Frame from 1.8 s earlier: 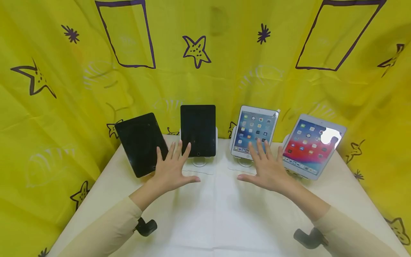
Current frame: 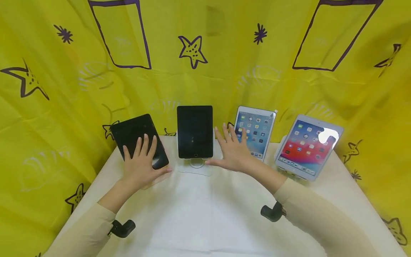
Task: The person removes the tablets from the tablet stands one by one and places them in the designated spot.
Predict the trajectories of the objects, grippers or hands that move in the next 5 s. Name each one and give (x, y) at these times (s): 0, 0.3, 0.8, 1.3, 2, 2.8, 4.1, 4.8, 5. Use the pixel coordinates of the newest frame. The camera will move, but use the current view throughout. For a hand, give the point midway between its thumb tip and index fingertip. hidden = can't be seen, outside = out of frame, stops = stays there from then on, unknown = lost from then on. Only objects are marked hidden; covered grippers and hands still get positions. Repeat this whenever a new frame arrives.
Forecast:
black tablet: (139, 145) (139, 145) (139, 145) (139, 145) (139, 145) (139, 145) (139, 147) (141, 150) (144, 153)
left hand: (166, 153) (160, 151) (147, 149) (137, 150) (129, 151) (130, 157) stops
right hand: (214, 144) (206, 143) (194, 141) (181, 141) (170, 144) (161, 149) (163, 148) (163, 152) (166, 154)

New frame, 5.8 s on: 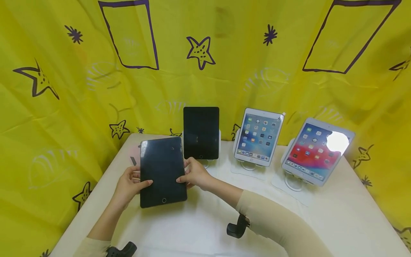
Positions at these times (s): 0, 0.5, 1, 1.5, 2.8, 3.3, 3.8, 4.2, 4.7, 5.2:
black tablet: (162, 172) (171, 182) (176, 192) (179, 201) (161, 196) (161, 196) (164, 197) stops
left hand: (148, 176) (157, 185) (164, 193) (167, 204) (149, 199) (147, 198) (153, 191) (163, 183) (170, 169) (179, 159)
right hand: (183, 175) (191, 188) (197, 198) (200, 208) (180, 203) (182, 203) (184, 195) (185, 187) (187, 173) (198, 160)

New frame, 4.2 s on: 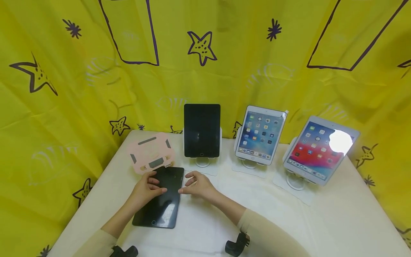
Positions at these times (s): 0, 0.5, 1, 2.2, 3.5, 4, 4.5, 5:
left hand: (163, 181) (170, 167) (180, 158) (186, 135) (192, 133) stops
right hand: (185, 185) (188, 171) (199, 159) (216, 134) (217, 131) stops

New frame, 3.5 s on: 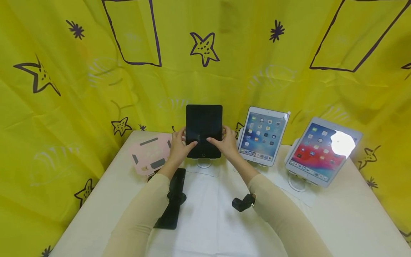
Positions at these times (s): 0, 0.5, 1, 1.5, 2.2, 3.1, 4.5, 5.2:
black tablet: (204, 131) (203, 132) (204, 132) (204, 131) (207, 139) (211, 167) (203, 199) (202, 200)
left hand: (193, 134) (193, 134) (194, 133) (193, 131) (196, 139) (198, 164) (192, 195) (194, 187)
right hand: (218, 131) (219, 133) (220, 131) (221, 131) (225, 138) (229, 167) (221, 198) (222, 196)

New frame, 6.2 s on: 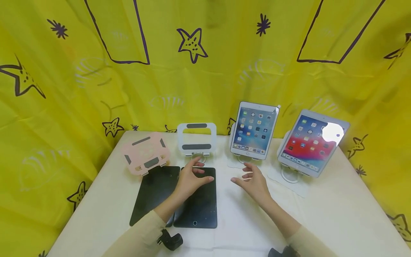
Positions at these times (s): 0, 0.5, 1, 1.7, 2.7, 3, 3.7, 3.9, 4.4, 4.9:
left hand: (211, 168) (224, 159) (232, 147) (237, 137) (244, 129) (242, 131) (242, 133) (241, 133) (240, 134) (239, 138)
right hand: (241, 171) (251, 161) (262, 153) (272, 139) (271, 133) (271, 135) (273, 138) (273, 138) (271, 138) (270, 142)

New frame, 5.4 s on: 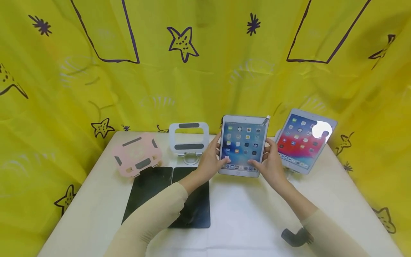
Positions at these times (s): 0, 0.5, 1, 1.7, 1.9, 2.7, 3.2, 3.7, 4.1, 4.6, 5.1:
white tablet with blue screen: (243, 146) (241, 157) (237, 170) (234, 188) (233, 192) (233, 195) stops
left hand: (229, 146) (228, 157) (224, 169) (222, 187) (222, 191) (221, 195) (226, 181) (238, 175) (244, 167) (257, 162) (263, 150)
right hand: (260, 150) (261, 160) (256, 172) (252, 189) (250, 193) (249, 195) (250, 192) (263, 179) (276, 174) (296, 173) (305, 163)

